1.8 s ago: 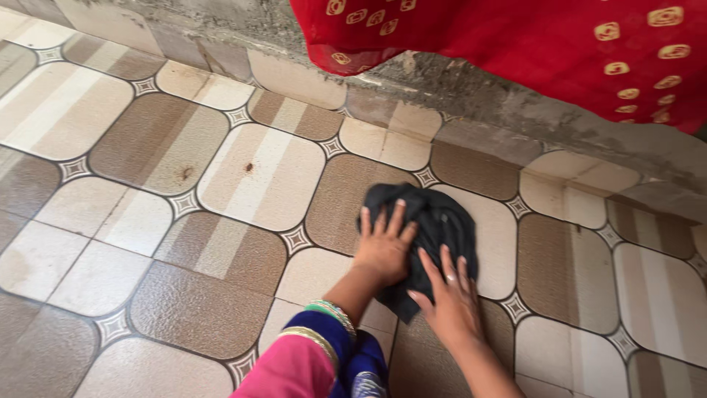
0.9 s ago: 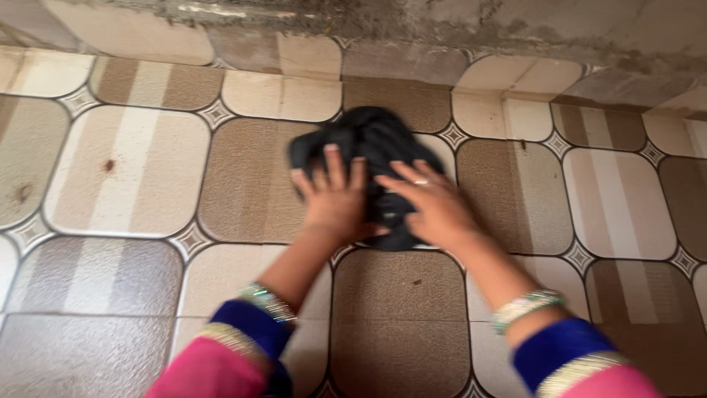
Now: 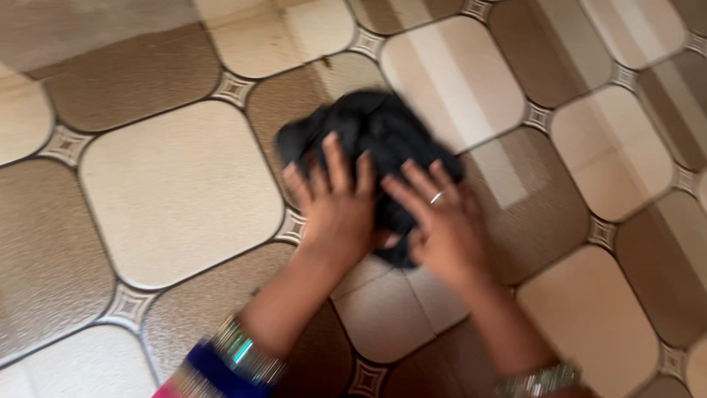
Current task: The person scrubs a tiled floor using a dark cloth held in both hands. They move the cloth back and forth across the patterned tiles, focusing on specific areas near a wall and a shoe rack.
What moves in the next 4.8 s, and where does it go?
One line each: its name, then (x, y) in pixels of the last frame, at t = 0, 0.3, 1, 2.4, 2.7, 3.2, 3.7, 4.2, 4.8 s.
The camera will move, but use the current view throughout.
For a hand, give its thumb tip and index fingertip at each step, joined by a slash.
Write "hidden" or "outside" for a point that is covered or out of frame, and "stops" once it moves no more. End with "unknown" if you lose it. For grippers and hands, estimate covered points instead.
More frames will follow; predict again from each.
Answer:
dark cleaning cloth: (369, 164) (460, 188) (485, 181) (579, 241) (589, 234) outside outside outside outside
left hand: (391, 244)/(364, 156) (452, 255)/(454, 175) (480, 256)/(482, 175) (563, 322)/(577, 230) (567, 284)/(578, 221) outside (677, 395)/(694, 325) outside outside
right hand: (421, 234)/(390, 181) (482, 261)/(476, 206) (472, 257)/(493, 189) (570, 317)/(578, 242) (586, 290)/(601, 238) outside (693, 377)/outside outside outside

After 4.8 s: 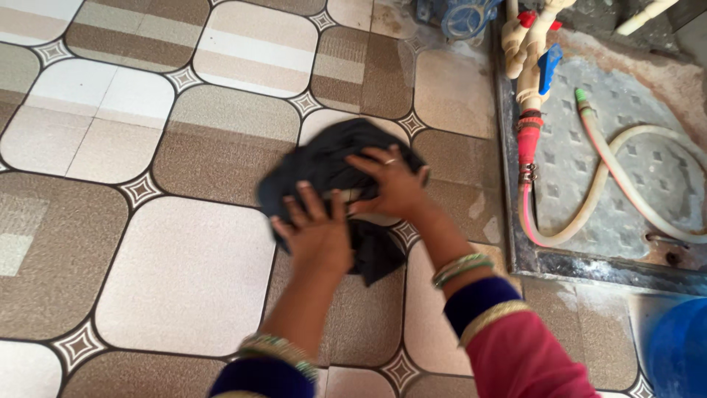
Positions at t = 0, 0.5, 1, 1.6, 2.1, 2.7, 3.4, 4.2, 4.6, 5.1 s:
dark cleaning cloth: (340, 182) (410, 254) (216, 290) (270, 317) (261, 294) (158, 314) (166, 333) (260, 360) outside (354, 392)
left hand: (342, 253)/(332, 193) (397, 314)/(397, 250) (245, 355)/(202, 288) outside/(262, 325) (268, 354)/(252, 265) (195, 383)/(142, 306) (191, 396)/(141, 329) outside/(252, 327) outside outside/(350, 347)
right hand: (351, 221)/(352, 163) (415, 269)/(442, 230) (212, 333)/(233, 266) (276, 365)/(283, 303) (260, 352)/(268, 280) (217, 383)/(165, 310) outside/(157, 347) outside/(276, 349) outside outside/(369, 388)

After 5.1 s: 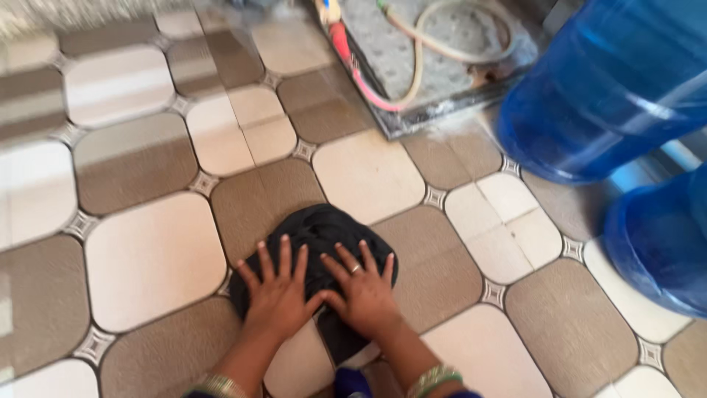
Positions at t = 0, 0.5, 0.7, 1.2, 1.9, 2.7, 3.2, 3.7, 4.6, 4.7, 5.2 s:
dark cleaning cloth: (315, 269) (366, 314) (365, 281) (406, 168) (431, 223) (403, 213) (488, 265) (387, 237) (467, 312) (422, 292) (468, 215)
left hand: (326, 297)/(300, 247) (346, 325)/(332, 295) (371, 302)/(351, 262) (416, 182)/(394, 149) (431, 249)/(434, 206) (437, 268)/(406, 206) (476, 325)/(495, 267) (396, 287)/(389, 235) (455, 362)/(479, 314) (420, 346)/(436, 295) (478, 266)/(478, 224)
right hand: (319, 297)/(321, 257) (361, 333)/(369, 298) (370, 310)/(377, 273) (416, 183)/(418, 152) (433, 249)/(461, 225) (418, 230)/(422, 196) (491, 294)/(521, 274) (397, 262)/(415, 230) (470, 345)/(507, 322) (433, 324)/(464, 294) (483, 240)/(500, 214)

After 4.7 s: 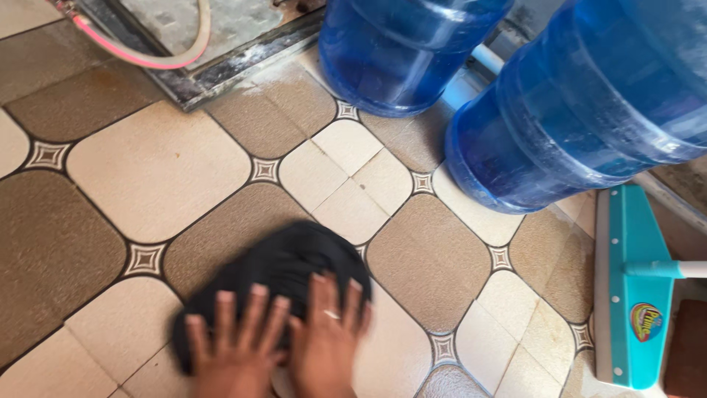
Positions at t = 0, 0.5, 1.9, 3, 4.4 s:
dark cleaning cloth: (276, 290) (311, 183) outside (209, 234) outside
left hand: (289, 350)/(289, 289) (333, 237)/(322, 190) outside (217, 283)/(192, 233) outside
right hand: (297, 320)/(323, 274) (335, 206)/(347, 171) outside/(179, 366) (234, 258)/(243, 215) outside

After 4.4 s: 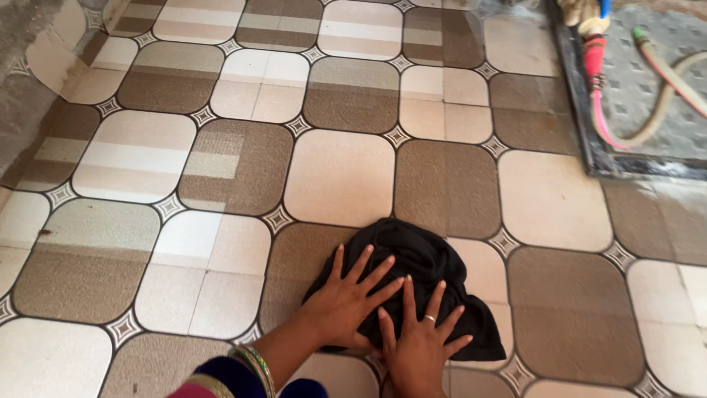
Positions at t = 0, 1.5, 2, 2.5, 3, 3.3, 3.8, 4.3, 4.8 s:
dark cleaning cloth: (400, 285) (371, 271) (308, 216) (240, 292) (164, 251) (141, 282) (120, 263) (152, 323) (94, 381)
left hand: (374, 350)/(402, 276) (331, 352)/(356, 269) (310, 273)/(291, 208) (262, 357)/(222, 295) (193, 293)/(146, 249) (187, 321)/(130, 288) (174, 290)/(105, 267) (172, 396)/(132, 340) outside
right hand: (382, 308)/(408, 273) (385, 304)/(388, 271) (312, 257)/(311, 212) (267, 339)/(249, 294) (197, 275)/(170, 241) (195, 308)/(152, 284) (173, 273)/(110, 259) (199, 359)/(146, 332) (138, 352)/(84, 359)

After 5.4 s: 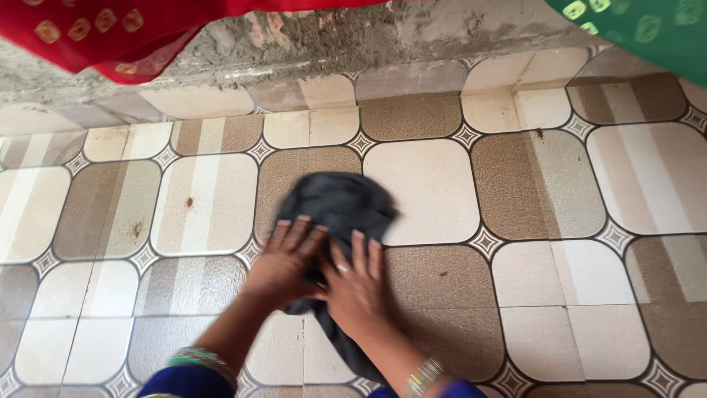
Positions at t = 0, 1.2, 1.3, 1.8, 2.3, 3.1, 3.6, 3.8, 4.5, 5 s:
dark cleaning cloth: (334, 238) (279, 193) (274, 192) (309, 301) (264, 167) (289, 291) (280, 245) (293, 304) (221, 327) (235, 283)
left hand: (322, 302)/(321, 227) (295, 226)/(272, 183) (291, 224)/(264, 183) (322, 371)/(308, 319) (260, 205)/(243, 164) (308, 346)/(266, 309) (279, 299)/(261, 252) (277, 368)/(267, 310) (161, 390)/(174, 313) (232, 343)/(213, 288)
right hand: (317, 288)/(322, 250) (298, 203)/(288, 176) (292, 201)/(280, 177) (337, 342)/(317, 298) (271, 196)/(273, 166) (324, 305)/(301, 285) (311, 288)/(303, 264) (321, 365)/(309, 333) (278, 370)/(258, 351) (287, 312)/(270, 299)

